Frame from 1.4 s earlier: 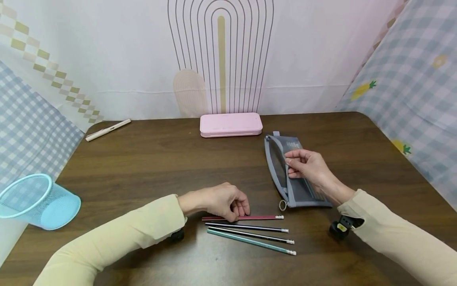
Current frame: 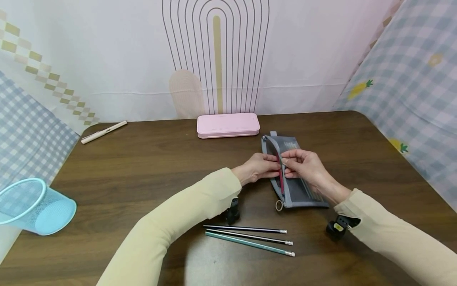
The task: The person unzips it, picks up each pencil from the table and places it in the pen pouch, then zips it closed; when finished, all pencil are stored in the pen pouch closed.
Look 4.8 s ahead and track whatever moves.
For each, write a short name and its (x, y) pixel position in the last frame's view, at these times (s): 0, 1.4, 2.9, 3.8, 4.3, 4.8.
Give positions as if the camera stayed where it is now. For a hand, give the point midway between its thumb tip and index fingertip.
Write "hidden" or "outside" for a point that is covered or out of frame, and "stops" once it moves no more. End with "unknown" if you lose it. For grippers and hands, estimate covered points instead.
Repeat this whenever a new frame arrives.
dark blue pencil: (245, 229) (245, 229) (242, 222) (262, 173) (277, 171) hidden
left hand: (282, 163) (245, 220) (240, 220) (265, 171) (280, 164) (278, 171)

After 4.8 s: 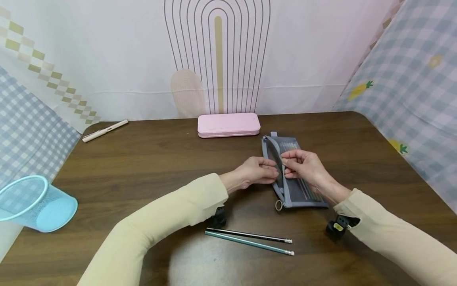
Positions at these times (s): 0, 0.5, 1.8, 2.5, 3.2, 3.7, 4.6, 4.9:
black pencil: (249, 234) (249, 234) (249, 230) (246, 222) (264, 175) (280, 174) hidden hidden
left hand: (278, 170) (254, 221) (247, 228) (243, 221) (267, 171) (280, 166) (264, 206) (254, 232)

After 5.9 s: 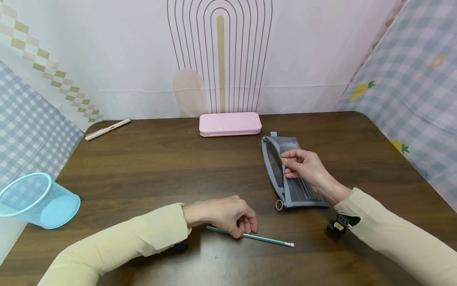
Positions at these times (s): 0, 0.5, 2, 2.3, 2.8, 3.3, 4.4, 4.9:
gray mesh zip pouch: (293, 173) (294, 174) (293, 174) (293, 175) (285, 174) (279, 174) (257, 166) (252, 164)
teal pencil: (250, 236) (240, 198) hidden hidden hidden hidden (257, 167) (252, 166)
left hand: (247, 233) (241, 200) (277, 169) (258, 154) (243, 146) (244, 157) (222, 160) (221, 157)
right hand: (284, 159) (283, 159) (283, 159) (284, 160) (282, 168) (277, 177) (298, 166) (291, 166)

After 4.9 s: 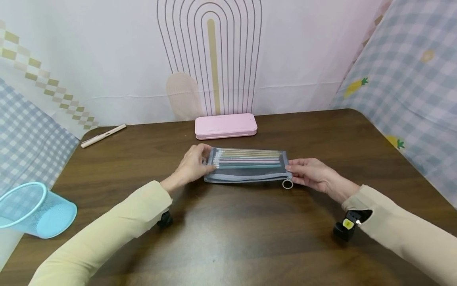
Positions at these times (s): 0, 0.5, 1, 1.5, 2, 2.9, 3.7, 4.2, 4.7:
left hand: (216, 159) (277, 191) (285, 190) (282, 188) (280, 183) (257, 179) (215, 172) (205, 174) (205, 172)

